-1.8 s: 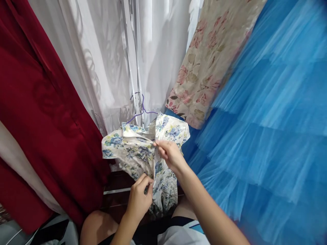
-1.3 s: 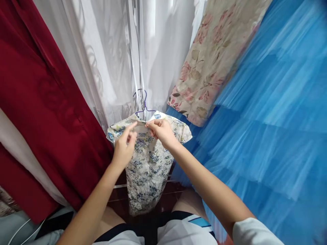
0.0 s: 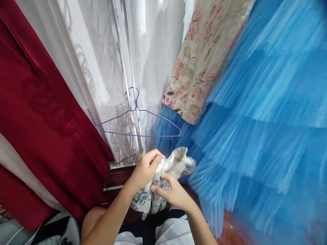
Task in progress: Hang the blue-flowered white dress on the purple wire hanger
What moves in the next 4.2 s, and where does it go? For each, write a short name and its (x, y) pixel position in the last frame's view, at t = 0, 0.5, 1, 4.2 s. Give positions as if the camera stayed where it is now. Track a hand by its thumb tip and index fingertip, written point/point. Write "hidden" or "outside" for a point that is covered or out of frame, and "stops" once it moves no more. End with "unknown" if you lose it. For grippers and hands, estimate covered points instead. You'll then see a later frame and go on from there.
blue-flowered white dress: (159, 182) (167, 187) (135, 159) hidden
left hand: (161, 155)/(158, 164) (154, 209)/(156, 199) (101, 137)/(104, 137) unknown
right hand: (154, 185)/(153, 180) (170, 157)/(171, 160) (149, 132)/(150, 134) (166, 193)/(155, 196)

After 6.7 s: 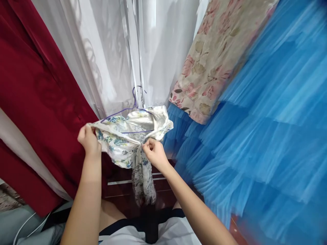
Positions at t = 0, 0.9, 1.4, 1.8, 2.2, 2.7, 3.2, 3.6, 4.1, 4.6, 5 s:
blue-flowered white dress: (136, 146) (154, 189) (176, 173) (171, 147) (158, 152) (142, 153) (137, 155) (147, 145) (101, 197) (139, 155) (144, 156)
purple wire hanger: (135, 117) (135, 117) (135, 117) (135, 117) (135, 117) (135, 117) (134, 115) (128, 107) (98, 154) (148, 105) (139, 114)
left hand: (89, 125)/(91, 125) (153, 164)/(154, 154) (148, 166)/(147, 174) (170, 158)/(166, 145) (132, 149)/(132, 151) (100, 130)/(101, 131) (106, 116)/(106, 115) (111, 119)/(114, 115) (125, 137)/(123, 132) (103, 126)/(119, 121) (112, 144)/(106, 136)
right hand: (143, 146)/(146, 150) (154, 175)/(156, 180) (181, 121)/(181, 123) (169, 115)/(168, 116) (169, 115)/(167, 114) (158, 118)/(156, 119) (166, 123)/(166, 124) (165, 101)/(165, 106) (145, 145)/(143, 136) (176, 119)/(172, 122) (170, 117)/(175, 123)

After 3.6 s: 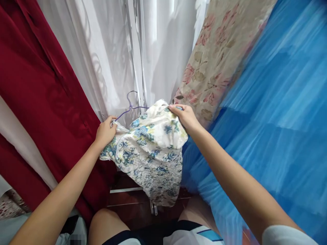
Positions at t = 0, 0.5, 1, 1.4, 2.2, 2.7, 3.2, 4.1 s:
blue-flowered white dress: (151, 151) (105, 203) (143, 161) (148, 162) (145, 163) (156, 158) (146, 160) (158, 147)
purple wire hanger: (133, 115) (105, 160) (151, 113) (143, 121) (146, 125) stops
left hand: (116, 125)/(119, 121) (129, 144)/(127, 138) (109, 133)/(124, 127) (117, 150)/(111, 142) (123, 176)/(116, 167) (157, 185)/(159, 186) (159, 186)/(163, 184) (110, 131)/(112, 131)
right hand: (168, 109)/(168, 113) (149, 151)/(147, 142) (178, 126)/(175, 128) (172, 124)/(177, 130) (146, 173)/(148, 180) (158, 174)/(160, 181) (157, 120)/(158, 123) (152, 155)/(155, 160)

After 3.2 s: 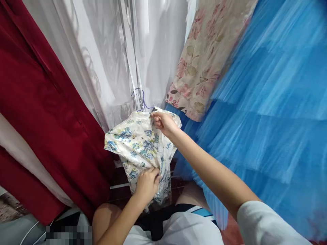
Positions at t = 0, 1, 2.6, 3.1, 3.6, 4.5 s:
blue-flowered white dress: (145, 151) (156, 139) (175, 191) (139, 156) (155, 162) (142, 149)
left hand: (158, 174)/(161, 172) (107, 127)/(109, 126) (169, 191)/(167, 190) (104, 129)/(107, 132) (156, 162)/(153, 152) (117, 129)/(119, 128)
right hand: (154, 113)/(155, 116) (150, 147)/(154, 151) (184, 171)/(180, 169) (162, 125)/(161, 123) (151, 135)/(150, 136) (159, 128)/(160, 131)

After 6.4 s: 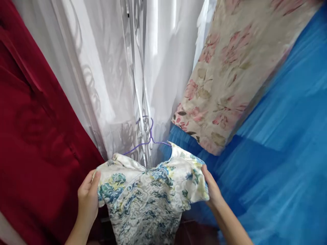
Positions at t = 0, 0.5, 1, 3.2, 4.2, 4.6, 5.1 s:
blue-flowered white dress: (150, 196) (149, 191) (148, 195) hidden (136, 184) (138, 183) (141, 185)
purple wire hanger: (151, 150) (152, 143) (151, 143) hidden (142, 175) (142, 183) (142, 183)
left hand: (102, 170)/(103, 166) (97, 190)/(94, 172) (103, 172)/(98, 160) unknown
right hand: (204, 160)/(193, 160) (208, 162)/(198, 156) (202, 145)/(195, 149) outside (148, 208)/(150, 206) (151, 214)/(156, 222) (149, 207)/(151, 215)

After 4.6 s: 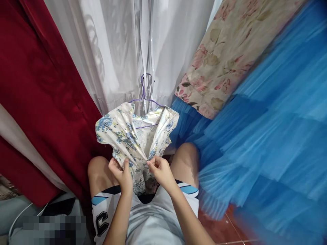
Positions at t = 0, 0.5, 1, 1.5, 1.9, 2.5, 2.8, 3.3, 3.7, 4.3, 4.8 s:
blue-flowered white dress: (138, 143) (141, 143) (141, 145) (144, 146) (139, 134) (154, 168) (155, 172) (172, 153) (157, 140) (144, 135) (146, 143)
left hand: (127, 160)/(118, 157) (144, 168)/(144, 173) (145, 166)/(144, 167) (146, 112)/(145, 114) (90, 115)/(95, 120) (145, 143)/(145, 144) (156, 154)/(156, 145) (157, 158)/(149, 160) (141, 143)/(135, 147) (101, 115)/(105, 113) (107, 106)/(109, 109)
right hand: (147, 162)/(151, 167) (146, 155)/(147, 161) (147, 112)/(149, 117) (147, 120)/(151, 125) (143, 142)/(145, 146) (151, 158)/(149, 149) (161, 148)/(159, 155) (192, 128)/(190, 128) (164, 107)/(166, 106) (163, 108)/(163, 109) (182, 110)/(181, 116)

